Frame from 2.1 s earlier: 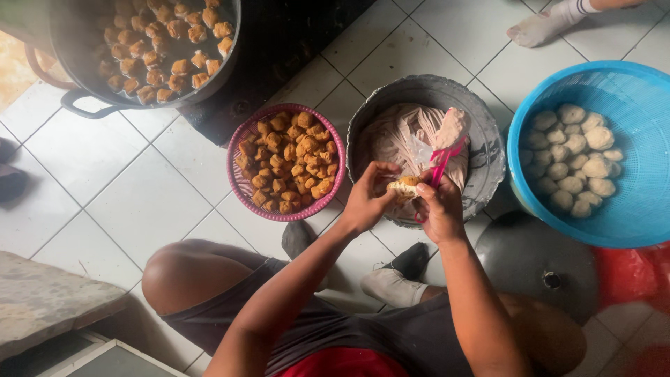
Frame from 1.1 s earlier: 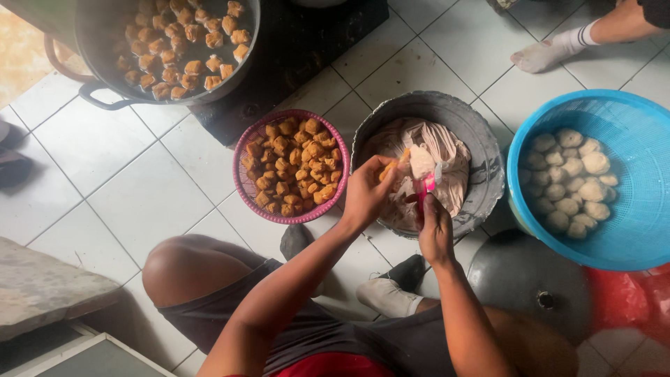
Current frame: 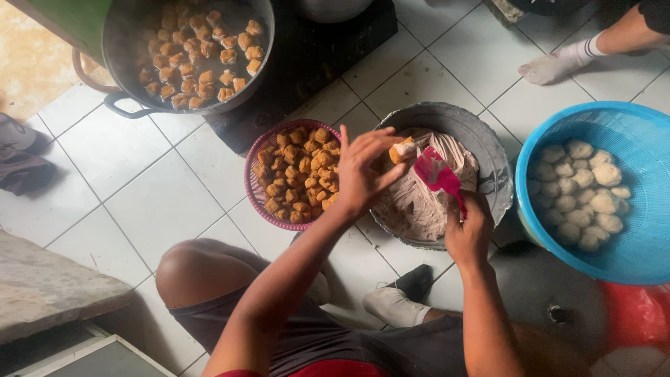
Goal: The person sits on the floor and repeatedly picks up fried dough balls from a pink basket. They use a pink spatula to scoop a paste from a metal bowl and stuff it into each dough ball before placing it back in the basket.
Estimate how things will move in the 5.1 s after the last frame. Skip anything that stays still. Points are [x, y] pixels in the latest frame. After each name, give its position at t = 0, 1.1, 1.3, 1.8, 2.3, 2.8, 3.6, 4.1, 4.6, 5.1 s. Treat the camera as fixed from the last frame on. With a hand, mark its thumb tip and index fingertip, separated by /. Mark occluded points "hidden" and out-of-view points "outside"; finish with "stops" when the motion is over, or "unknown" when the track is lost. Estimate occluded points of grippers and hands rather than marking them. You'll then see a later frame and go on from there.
pink spatula: [448, 183] [429, 216] [427, 222] [423, 226] [414, 239] [410, 223] [411, 184] [403, 189] [429, 193] [452, 199]
fried dough ball: [401, 152] [289, 158] [232, 105] hidden hidden hidden hidden hidden hidden hidden
fried dough ball: hidden hidden hidden hidden hidden hidden [379, 194] [372, 174] [420, 179] [413, 173]
left hand: [409, 166]/[403, 142] [293, 153]/[297, 159] [227, 116]/[236, 114] [303, 190]/[296, 179] [300, 196]/[296, 186] [304, 188]/[304, 183] [377, 195]/[372, 189] [373, 171]/[377, 175] [414, 198]/[421, 166] [416, 182]/[415, 172]
right hand: [448, 197]/[453, 192] [433, 218]/[418, 225] [431, 225]/[417, 233] [433, 237]/[430, 230] [427, 241]/[425, 239] [411, 232]/[408, 234] [393, 197]/[391, 194] [405, 199]/[394, 207] [435, 206]/[426, 207] [448, 209]/[460, 204]

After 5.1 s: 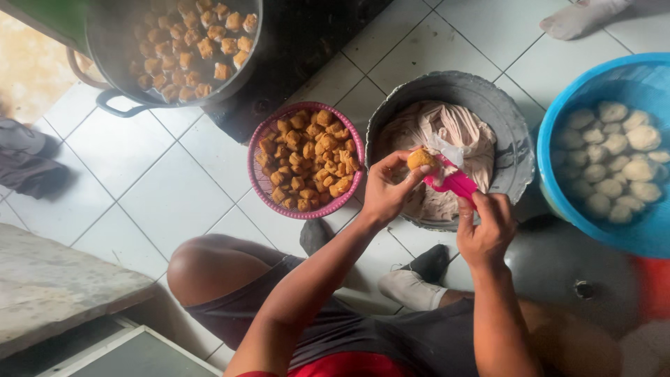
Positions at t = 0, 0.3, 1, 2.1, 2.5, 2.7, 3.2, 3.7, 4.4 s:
pink spatula: [464, 186] [467, 188] [451, 192] [422, 212] [416, 212] [416, 200] [399, 201] [408, 188] [436, 184]
fried dough ball: [421, 160] [405, 154] [345, 154] hidden hidden hidden hidden hidden hidden
left hand: [424, 170]/[424, 158] [408, 163]/[409, 145] [348, 152]/[351, 158] [301, 183]/[292, 165] [302, 185]/[288, 170] [305, 188]/[298, 172] [301, 179]/[298, 171] [387, 189]/[382, 180] [397, 178]/[398, 181]
right hand: [460, 198]/[472, 192] [467, 201]/[472, 198] [459, 211]/[446, 215] [435, 214]/[437, 215] [420, 219]/[415, 214] [421, 206]/[417, 200] [407, 208]/[401, 200] [390, 195]/[391, 191] [420, 191]/[420, 192]

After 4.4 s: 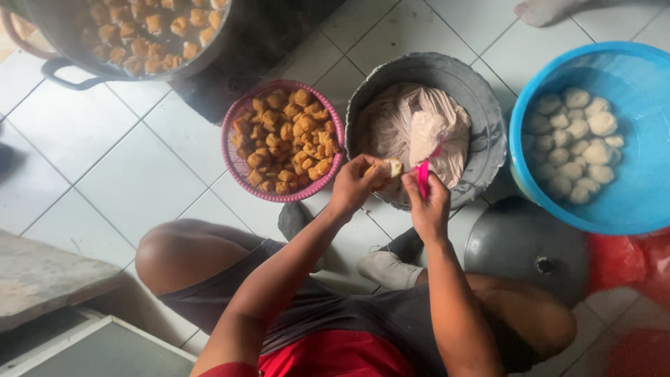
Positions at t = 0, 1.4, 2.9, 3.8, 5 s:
pink spatula: [424, 170] [432, 177] [438, 171] [411, 185] [443, 192]
fried dough ball: [385, 169] hidden [384, 146] [407, 118] hidden
left hand: [384, 164]/[385, 167] [378, 143]/[379, 123] [386, 157]/[384, 136] [416, 135]/[418, 123] [169, 83]/[173, 74]
right hand: [408, 177]/[407, 179] [430, 193]/[436, 189] [445, 189]/[445, 185] [424, 190]/[402, 207] [451, 198]/[439, 210]

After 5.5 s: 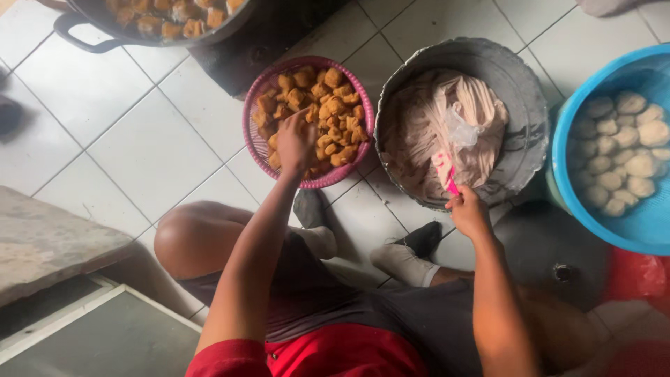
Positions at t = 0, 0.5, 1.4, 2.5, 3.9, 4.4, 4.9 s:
pink spatula: [451, 184] [410, 196] [435, 197] [440, 199] [474, 195] [453, 197] [408, 190]
fried dough ball: hidden hidden [315, 152] [400, 167] [424, 159] [444, 175] [354, 125]
left hand: [314, 126]/[307, 109] [354, 109]/[354, 101] [318, 149]/[315, 151] [408, 166]/[405, 170] [413, 172]/[426, 150] [444, 190]/[447, 166] [430, 260]/[427, 236]
right hand: [454, 194]/[450, 192] [420, 212]/[418, 205] [429, 206]/[421, 206] [443, 207]/[419, 212] [469, 211]/[474, 208] [458, 215]/[437, 219] [391, 201]/[390, 210]

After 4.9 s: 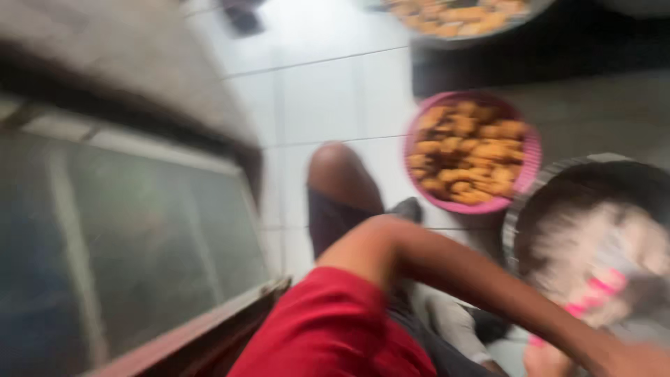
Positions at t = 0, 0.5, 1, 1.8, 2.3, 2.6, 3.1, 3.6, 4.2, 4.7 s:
pink spatula: [579, 307] [623, 342] [608, 362] [595, 343] [566, 338] [565, 331] [601, 314] [639, 349] [628, 353] [635, 351]
fried dough ball: [653, 205] [600, 130] [565, 81] hidden hidden hidden hidden hidden hidden hidden
fried dough ball: hidden hidden hidden hidden hidden hidden [576, 261] [614, 323] [598, 325] [595, 317]
left hand: [613, 375]/[635, 356] outside [575, 86]/[559, 96] [495, 198]/[507, 181] [478, 202]/[487, 186] [487, 193]/[483, 189] [577, 259]/[580, 260] [601, 319]/[607, 317] [590, 323]/[592, 319] [586, 314]/[582, 308]
right hand: [548, 296]/[537, 301] [566, 331]/[551, 334] [617, 367]/[588, 350] [592, 364]/[598, 356] [578, 351]/[576, 351] [572, 342]/[566, 330] [563, 297]/[569, 301] [605, 330]/[617, 331] [597, 332]/[604, 328] [605, 334]/[602, 328]

